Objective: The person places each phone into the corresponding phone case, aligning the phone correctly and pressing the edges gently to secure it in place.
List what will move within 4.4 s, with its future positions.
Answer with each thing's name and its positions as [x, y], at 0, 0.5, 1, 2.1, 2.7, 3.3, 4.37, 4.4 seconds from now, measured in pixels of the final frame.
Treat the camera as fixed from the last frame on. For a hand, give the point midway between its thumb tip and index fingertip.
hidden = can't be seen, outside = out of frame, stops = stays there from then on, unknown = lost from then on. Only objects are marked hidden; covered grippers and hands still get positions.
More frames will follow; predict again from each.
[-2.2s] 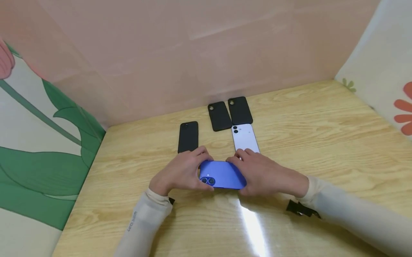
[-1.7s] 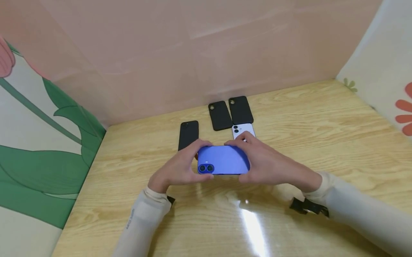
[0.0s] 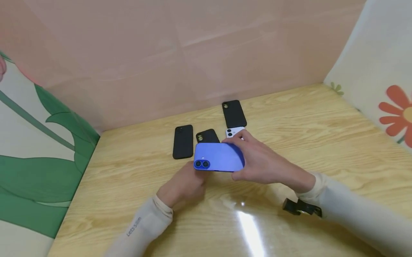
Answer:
blue phone: [220, 157] [220, 157] [220, 157] [195, 157] [192, 154] [197, 155] [214, 164] [214, 164]
black phone case: [209, 139] [220, 177] [229, 186] [229, 186] [222, 186] [226, 192] [221, 164] [220, 164]
left hand: [219, 171] [239, 201] [232, 198] [187, 146] [183, 145] [186, 144] [204, 148] [205, 149]
right hand: [238, 159] [238, 157] [238, 158] [231, 150] [232, 194] [235, 200] [236, 173] [236, 173]

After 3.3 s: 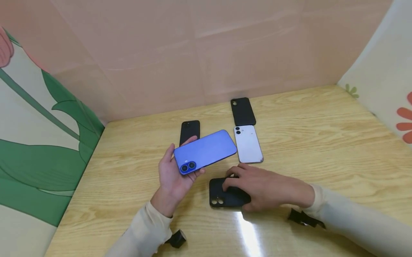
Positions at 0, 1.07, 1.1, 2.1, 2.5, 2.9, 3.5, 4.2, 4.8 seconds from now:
blue phone: [205, 152] [224, 162] [224, 162] [223, 157] [221, 152] [228, 148] [236, 148] [232, 149] [223, 148]
black phone case: [236, 193] [234, 163] [233, 163] [223, 156] [221, 152] [228, 148] [236, 148] [232, 149] [222, 149]
left hand: [195, 140] [214, 146] [215, 146] [223, 153] [218, 151] [222, 150] [228, 157] [223, 155] [217, 158]
right hand: [244, 200] [248, 174] [247, 174] [239, 171] [233, 178] [238, 166] [236, 156] [238, 160] [250, 150]

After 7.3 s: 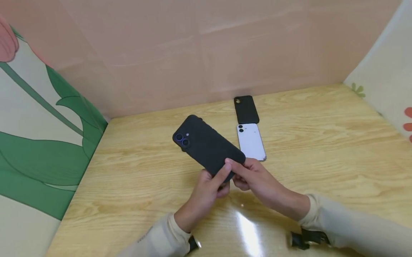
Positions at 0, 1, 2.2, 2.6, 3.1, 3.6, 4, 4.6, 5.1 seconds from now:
blue phone: [209, 148] [214, 141] [233, 148] [230, 148] [216, 152] [209, 155] [211, 154] [233, 153] [238, 161]
black phone case: [209, 148] [214, 141] [233, 148] [230, 148] [216, 152] [209, 155] [211, 154] [233, 153] [238, 161]
left hand: [242, 170] [246, 171] [234, 167] [234, 171] [222, 164] [233, 166] [223, 165] [239, 165] [232, 163]
right hand: [240, 170] [241, 163] [245, 152] [247, 154] [246, 154] [240, 165] [248, 164] [262, 147] [259, 142]

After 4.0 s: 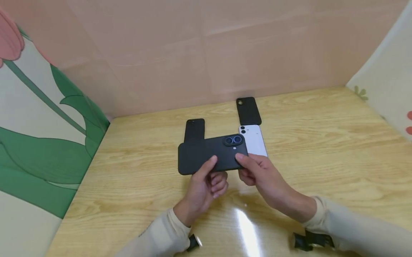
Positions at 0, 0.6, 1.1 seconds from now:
blue phone: [213, 154] [235, 154] [240, 162]
black phone case: [213, 154] [235, 154] [240, 162]
left hand: [225, 165] [241, 166] [234, 164]
right hand: [250, 165] [265, 148] [262, 144]

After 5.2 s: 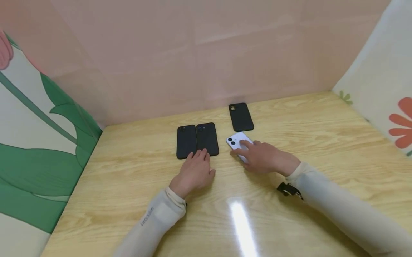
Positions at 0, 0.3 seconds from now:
white phone: [243, 145] [249, 158]
right hand: [249, 157] [263, 158]

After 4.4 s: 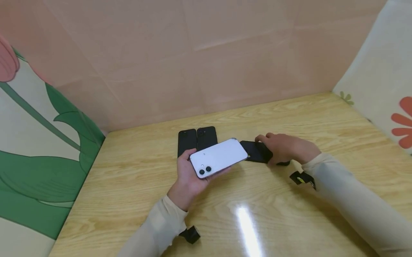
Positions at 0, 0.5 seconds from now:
black phone case: [263, 153] [258, 116]
right hand: [271, 153] [271, 124]

